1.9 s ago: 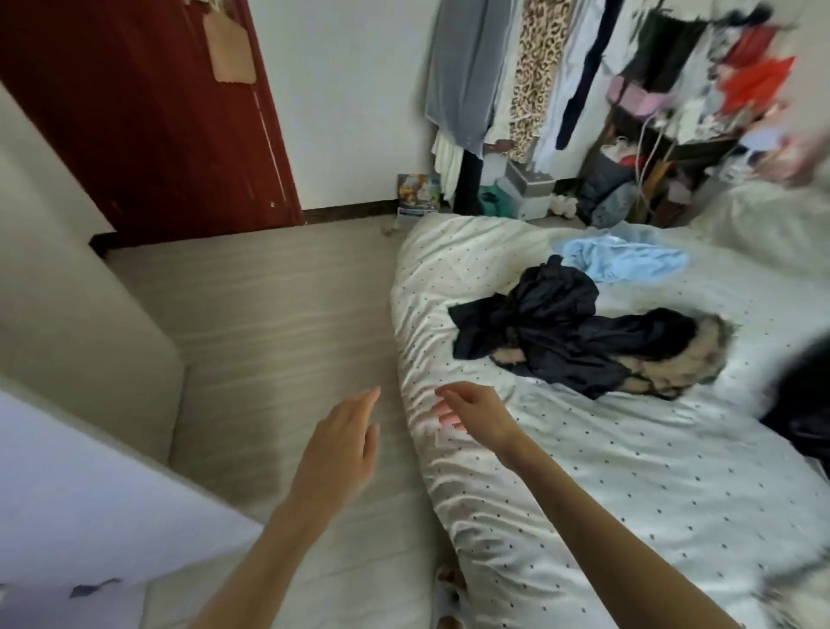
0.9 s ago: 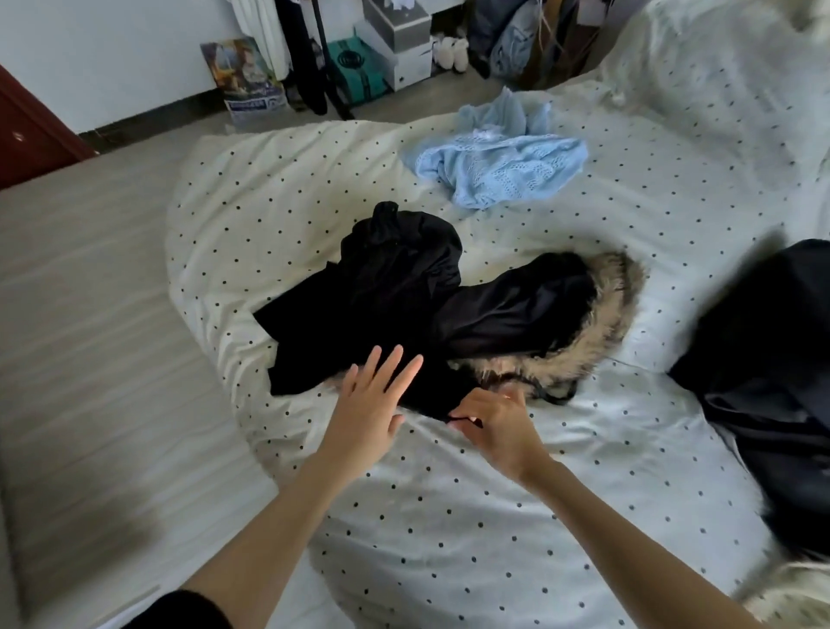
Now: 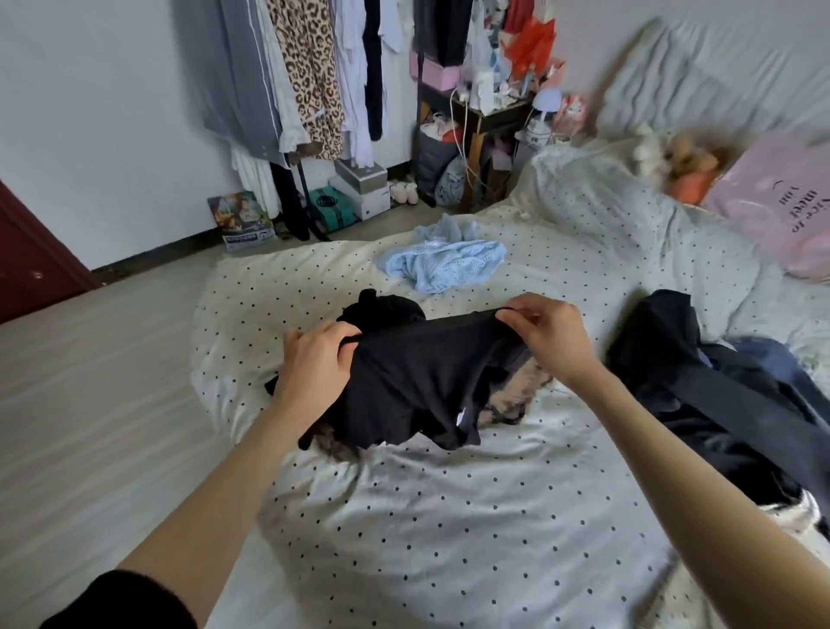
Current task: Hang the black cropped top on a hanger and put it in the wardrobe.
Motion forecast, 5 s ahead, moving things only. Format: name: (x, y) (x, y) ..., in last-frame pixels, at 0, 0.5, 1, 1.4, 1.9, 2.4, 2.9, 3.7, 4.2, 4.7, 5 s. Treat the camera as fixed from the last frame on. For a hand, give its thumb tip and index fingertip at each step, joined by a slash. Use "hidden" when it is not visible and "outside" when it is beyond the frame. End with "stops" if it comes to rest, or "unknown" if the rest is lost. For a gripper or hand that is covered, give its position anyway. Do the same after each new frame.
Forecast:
black cropped top: (409, 379) (453, 402) (408, 424) (374, 406) (356, 404) (155, 600) outside hidden hidden hidden hidden
left hand: (347, 338)/(354, 330) (421, 407)/(420, 372) (429, 337)/(427, 334) (395, 282)/(389, 284) (285, 324)/(266, 301) outside unknown
right hand: (499, 312)/(499, 315) (459, 320)/(460, 328) (468, 296)/(463, 303) (399, 400)/(417, 402) (360, 298)/(356, 309) (56, 444)/(26, 436) unknown

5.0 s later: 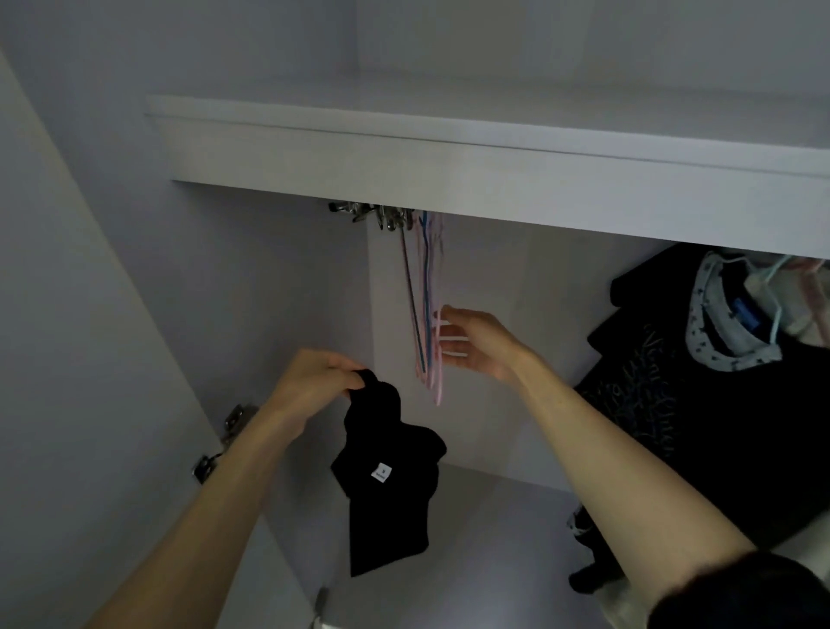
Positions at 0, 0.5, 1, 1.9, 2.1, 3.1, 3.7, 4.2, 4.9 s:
black cropped top: (386, 480) (379, 508) (321, 502) (360, 531) (390, 537) (497, 613) (528, 567) (531, 545) (581, 573)
pink hanger: (438, 311) (426, 295) (419, 276) (493, 319) (523, 368) (700, 452) (552, 450) (595, 466) (597, 459)
left hand: (358, 383)/(369, 369) (350, 394)/(361, 380) (306, 401)/(319, 379) (351, 423)/(365, 401) (376, 439)/(388, 428) (478, 494)/(484, 486) (428, 449)/(436, 449) (420, 449)/(423, 454) (492, 460)/(486, 460)
right hand: (436, 316)/(431, 322) (405, 299)/(404, 303) (372, 278)/(374, 289) (491, 334)/(482, 306) (522, 375)/(523, 371) (709, 504)/(720, 532) (620, 459)/(609, 479) (616, 451)/(620, 479) (588, 438)/(601, 472)

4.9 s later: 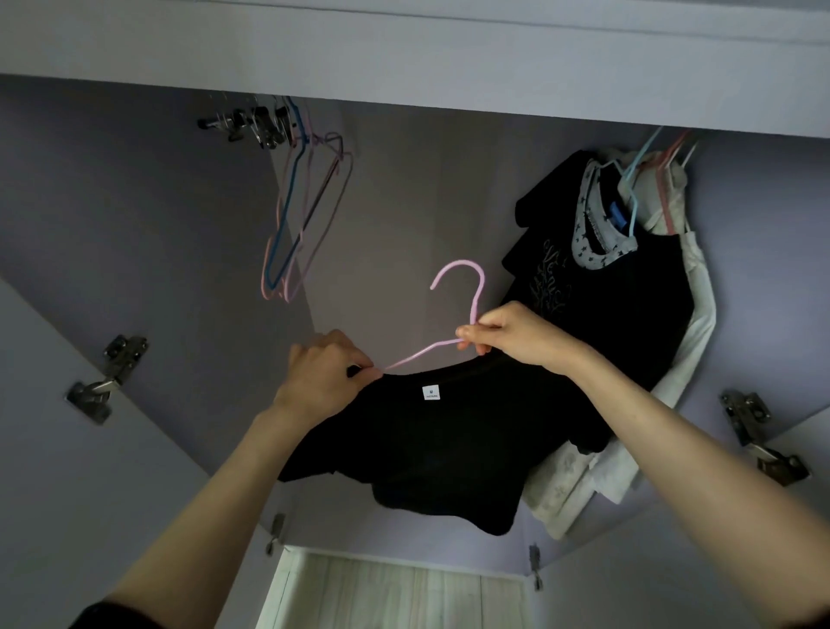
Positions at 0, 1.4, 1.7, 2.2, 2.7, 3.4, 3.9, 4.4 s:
black cropped top: (447, 441) (449, 434) (467, 438) (542, 439) (553, 396) (563, 337) (577, 313) (575, 336)
pink hanger: (454, 342) (470, 334) (497, 333) (555, 306) (564, 256) (586, 199) (612, 177) (626, 180)
left hand: (375, 360)/(374, 363) (417, 353)/(425, 345) (435, 340)/(449, 324) (459, 259)/(503, 219) (476, 204)/(562, 107) (465, 179)/(565, 82) (464, 181)/(567, 84) (470, 199)/(556, 85)
right hand: (452, 328)/(460, 354) (471, 334)/(469, 333) (501, 331)/(496, 333) (545, 302)/(547, 308) (556, 276)/(542, 256) (572, 228)/(570, 192) (605, 193)/(606, 165) (636, 208)/(624, 187)

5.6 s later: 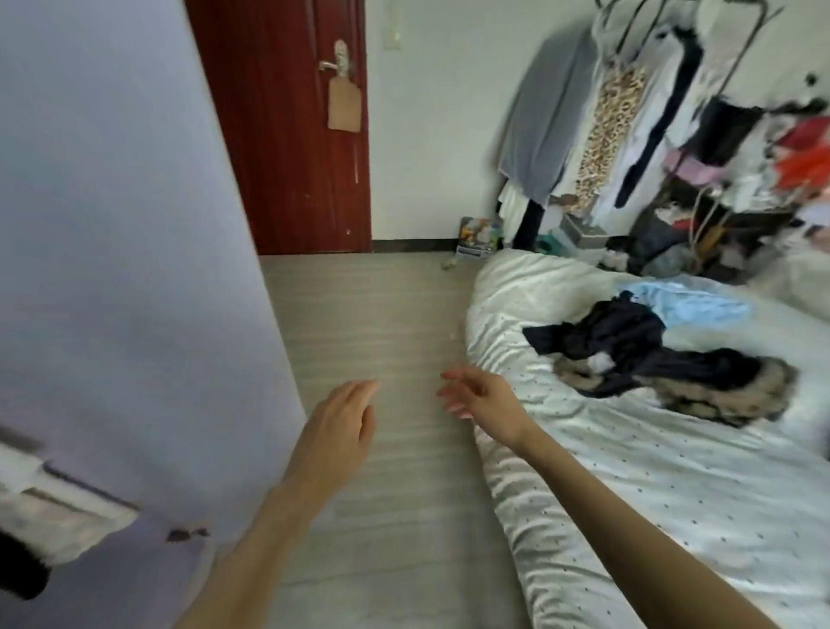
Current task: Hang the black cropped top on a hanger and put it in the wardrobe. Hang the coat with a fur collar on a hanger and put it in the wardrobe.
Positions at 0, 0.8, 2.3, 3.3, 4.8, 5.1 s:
black coat with fur collar: (694, 379) (748, 342) (764, 278) (769, 250) (549, 244) (572, 245)
left hand: (366, 405)/(378, 376) (639, 341)/(643, 334) (708, 277)/(713, 273) (685, 249)/(686, 236) (418, 293)/(389, 268) (484, 286)/(465, 255)
right hand: (458, 388)/(440, 382) (692, 365)/(687, 356) (742, 277)/(775, 287) (718, 216)/(713, 219) (511, 197)/(500, 201) (516, 194)/(509, 196)

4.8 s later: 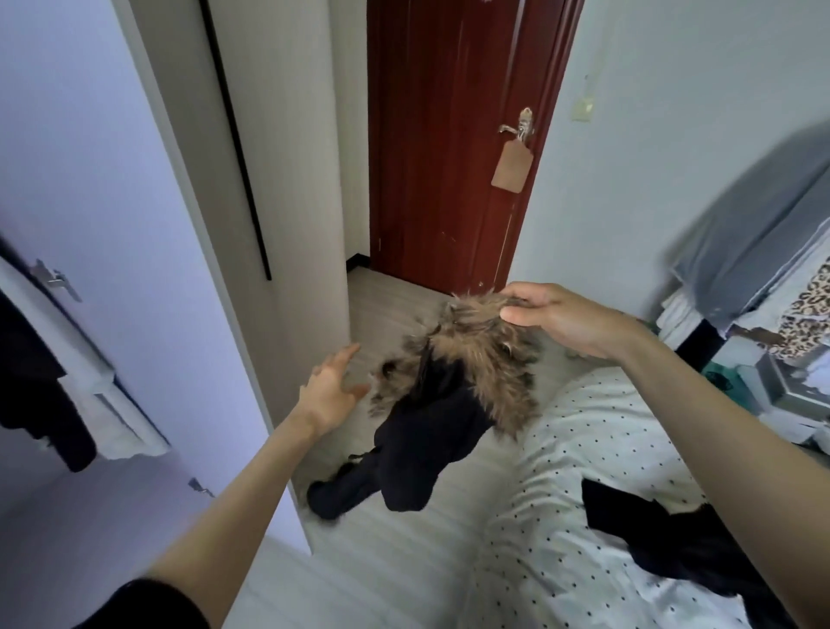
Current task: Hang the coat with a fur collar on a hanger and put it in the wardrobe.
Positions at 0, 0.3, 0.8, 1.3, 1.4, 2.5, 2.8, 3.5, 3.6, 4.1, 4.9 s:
black coat with fur collar: (441, 402) (487, 420) (453, 442) (448, 411) (453, 402) (178, 451) outside outside outside outside outside
left hand: (370, 381)/(359, 341) (441, 408)/(443, 361) (460, 340)/(453, 352) (443, 307)/(445, 307) (415, 306)/(418, 312) (78, 376)/(59, 371) outside outside outside outside outside
right hand: (497, 315)/(483, 315) (499, 314)/(483, 314) (532, 356)/(525, 366) (485, 382)/(485, 387) (499, 351)/(494, 347) (250, 390)/(253, 371) (106, 370)/(108, 375) outside outside outside outside

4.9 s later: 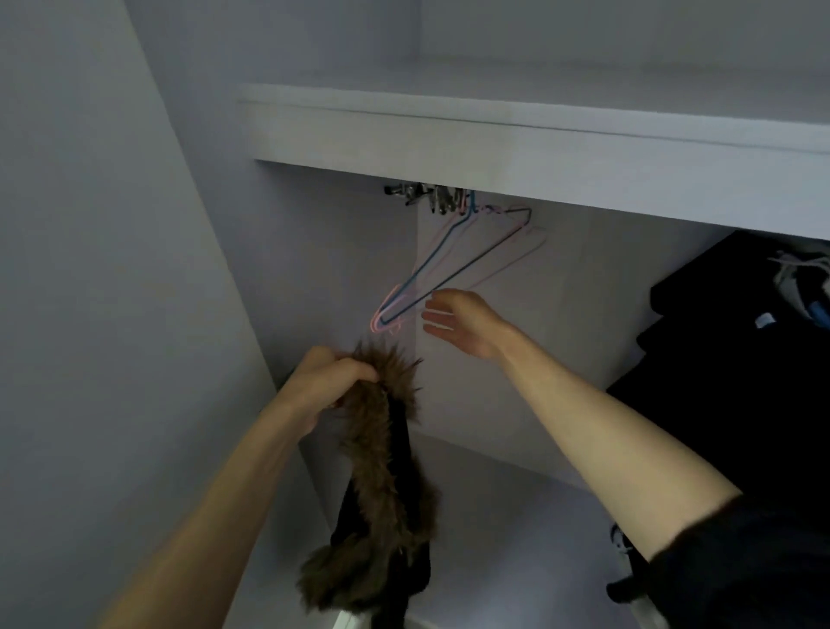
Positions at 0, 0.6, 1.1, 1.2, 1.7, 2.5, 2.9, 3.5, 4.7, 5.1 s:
black coat with fur collar: (379, 480) (371, 447) (436, 476) (443, 483) (461, 514) (503, 505) (504, 490) (530, 491) (511, 479) (521, 477)
pink hanger: (464, 259) (491, 281) (538, 314) (550, 341) (657, 469) (657, 446) (537, 468) (551, 437) (512, 398) (551, 416)
left hand: (374, 377)/(376, 376) (365, 369)/(363, 370) (421, 390)/(420, 394) (429, 398)/(424, 402) (462, 425)/(459, 424) (497, 420)/(504, 412) (414, 389)/(419, 385) (461, 405)/(456, 400) (417, 395)/(438, 381) (458, 392)/(482, 380)
right hand: (429, 299)/(426, 298) (484, 288)/(478, 262) (539, 332)/(535, 312) (556, 356)/(551, 346) (707, 438)/(648, 467) (658, 450)/(676, 505) (591, 457)/(602, 493) (553, 395)/(575, 448) (655, 431)/(648, 415) (595, 423)/(588, 409)

